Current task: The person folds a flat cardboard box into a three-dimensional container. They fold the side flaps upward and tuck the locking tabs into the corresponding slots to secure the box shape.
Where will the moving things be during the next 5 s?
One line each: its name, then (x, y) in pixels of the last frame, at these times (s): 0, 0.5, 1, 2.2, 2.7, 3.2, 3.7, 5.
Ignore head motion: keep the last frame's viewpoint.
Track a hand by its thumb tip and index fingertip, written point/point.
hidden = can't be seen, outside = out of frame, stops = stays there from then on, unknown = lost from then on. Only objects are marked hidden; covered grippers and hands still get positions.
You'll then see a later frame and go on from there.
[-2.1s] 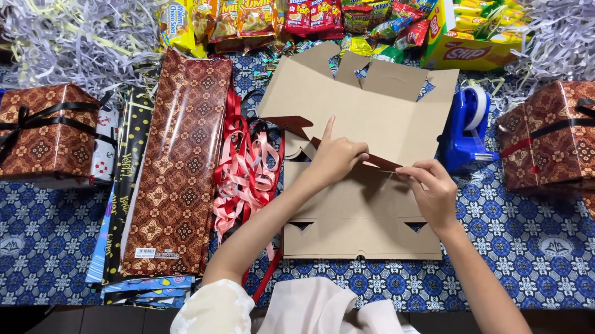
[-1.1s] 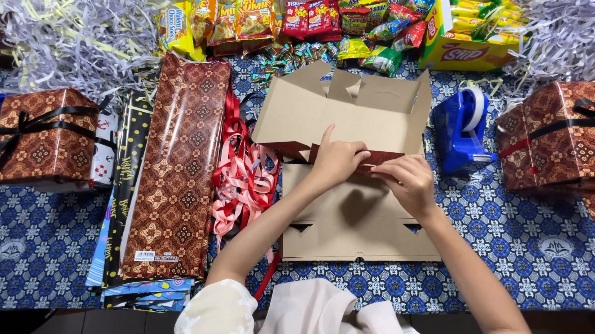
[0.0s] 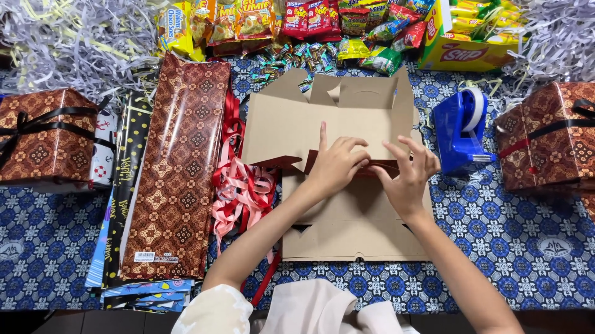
brown folding cardboard box with dark red sides: (342, 125) (339, 125) (344, 125) (358, 116) (366, 115) (357, 115) (359, 113) (365, 113)
left hand: (368, 160)/(365, 159) (355, 223)/(352, 185) (323, 179)/(315, 152) (347, 159)/(342, 161) (356, 160)/(353, 161) (347, 156)/(340, 158) (353, 151)/(349, 157) (361, 170)/(368, 150)
right hand: (371, 162)/(385, 144) (368, 162)/(385, 150) (378, 159)/(386, 150) (379, 161)/(381, 159) (380, 161)/(380, 159) (379, 161)/(380, 159) (378, 162)/(380, 160) (386, 162)/(390, 143)

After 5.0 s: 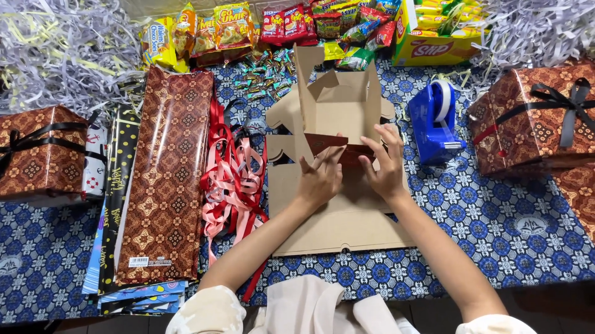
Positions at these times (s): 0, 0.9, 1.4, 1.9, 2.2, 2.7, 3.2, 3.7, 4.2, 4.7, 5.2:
left hand: (340, 165)/(345, 146) (340, 163)/(347, 141) (335, 164)/(342, 155) (333, 159)/(345, 146) (330, 157)/(343, 145) (337, 158)/(350, 149) (331, 169)/(356, 160) (323, 149)/(309, 129) (320, 146)/(312, 126) (318, 144)/(307, 126) (326, 145)/(307, 124)
right hand: (360, 156)/(363, 137) (356, 159)/(359, 161) (354, 160)/(354, 152) (353, 159)/(354, 154) (356, 157)/(355, 154) (356, 155)/(354, 153) (352, 156)/(354, 153) (350, 156)/(353, 156) (333, 159)/(336, 154) (342, 165)/(342, 142) (336, 165)/(339, 157)

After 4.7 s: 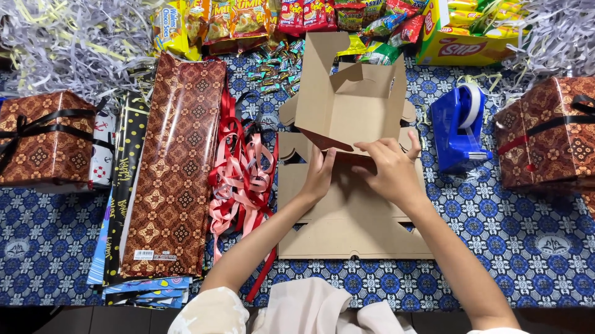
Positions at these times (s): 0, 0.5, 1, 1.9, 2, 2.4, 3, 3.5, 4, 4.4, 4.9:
brown folding cardboard box with dark red sides: (352, 100) (356, 104) (358, 99) (365, 95) (366, 94) (366, 94) (364, 100) (363, 100) (366, 99) (363, 99) (360, 101)
left hand: (333, 146)/(321, 125) (342, 147)/(322, 123) (360, 170)/(356, 164) (344, 136)/(337, 140) (339, 137)/(338, 138) (346, 144)/(343, 143) (352, 146)/(348, 146) (351, 151)/(347, 148) (351, 150)/(352, 142) (349, 154)/(347, 153) (352, 158)/(342, 125)
right hand: (356, 169)/(358, 145) (350, 169)/(353, 161) (371, 146)/(370, 141) (372, 148)/(369, 140) (369, 149)/(367, 140) (372, 146)/(369, 142) (374, 148)/(374, 149) (369, 150)/(371, 152) (368, 149)/(368, 147) stops

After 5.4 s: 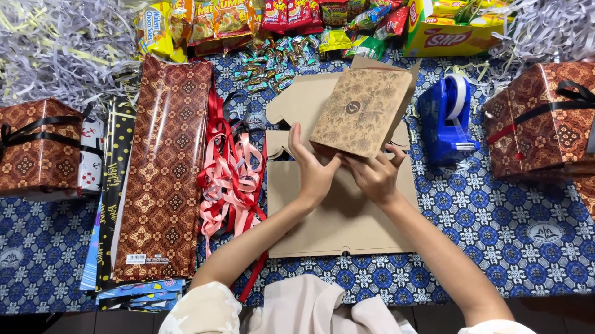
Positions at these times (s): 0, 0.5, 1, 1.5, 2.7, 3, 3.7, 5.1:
brown folding cardboard box with dark red sides: (363, 109) (361, 101) (337, 100) (328, 94) (319, 99) (319, 101) (318, 103) (339, 109)
left hand: (338, 157)/(298, 124) (334, 144)/(317, 108) (299, 117)/(289, 120) (312, 141)/(328, 131) (327, 143)/(330, 137) (332, 150)/(327, 148) (338, 151)/(334, 150) (287, 135)/(287, 142)
right hand: (344, 157)/(345, 157) (345, 157)/(347, 156) (346, 158)/(343, 147) (355, 149)/(353, 140) (351, 151)/(352, 151) (350, 151)/(354, 150) (350, 155)/(354, 154) (432, 158)/(420, 128)

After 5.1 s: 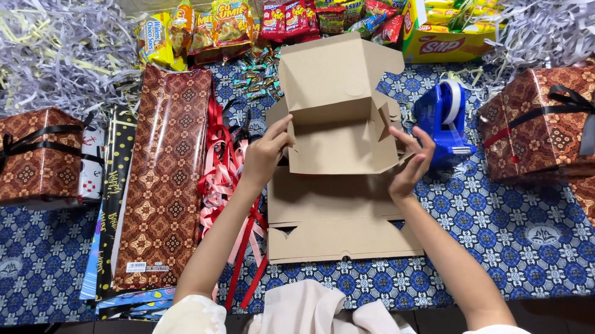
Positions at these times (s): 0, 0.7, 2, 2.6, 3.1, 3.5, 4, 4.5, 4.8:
brown folding cardboard box with dark red sides: (337, 113) (350, 118) (349, 120) (355, 117) (358, 118) (360, 115) (360, 118) (356, 114) (355, 115)
left hand: (286, 139)/(285, 146) (292, 124)/(302, 101) (306, 162)/(311, 154) (334, 153)/(333, 154) (338, 151)/(337, 152) (340, 149)/(343, 152) (339, 154)/(339, 153) (296, 135)/(310, 131) (317, 184)/(323, 167)
right hand: (429, 160)/(416, 131) (381, 191)/(384, 166) (384, 147)/(378, 148) (362, 153)/(359, 153) (354, 151)/(356, 149) (354, 152)/(353, 149) (355, 157)/(349, 158) (346, 152)/(354, 149) (346, 151)/(353, 146)

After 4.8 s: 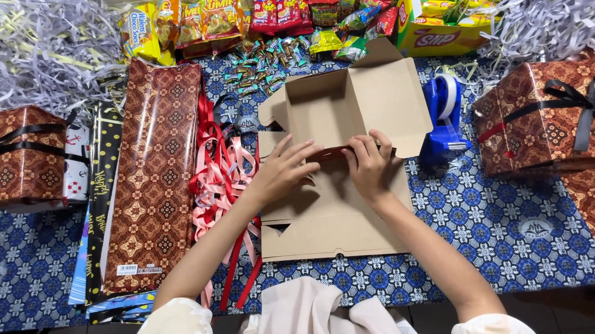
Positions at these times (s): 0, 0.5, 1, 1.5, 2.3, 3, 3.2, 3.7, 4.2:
brown folding cardboard box with dark red sides: (351, 111) (350, 108) (352, 109) (357, 107) (352, 128) (337, 139) (334, 139) (332, 136) (330, 141)
left hand: (313, 183)/(319, 166) (322, 157)/(311, 158) (322, 152)/(319, 148) (354, 174)/(352, 135) (303, 133)/(289, 124) (284, 108)/(283, 108) (279, 116)/(283, 112) (276, 115)/(281, 114) (276, 118)/(278, 114)
right hand: (342, 148)/(350, 144) (343, 148)/(348, 145) (347, 147)/(349, 145) (344, 158)/(346, 156) (387, 149)/(384, 167) (378, 145)/(376, 120) (362, 149)/(369, 110) (377, 131)/(385, 100) (456, 78)/(463, 58)

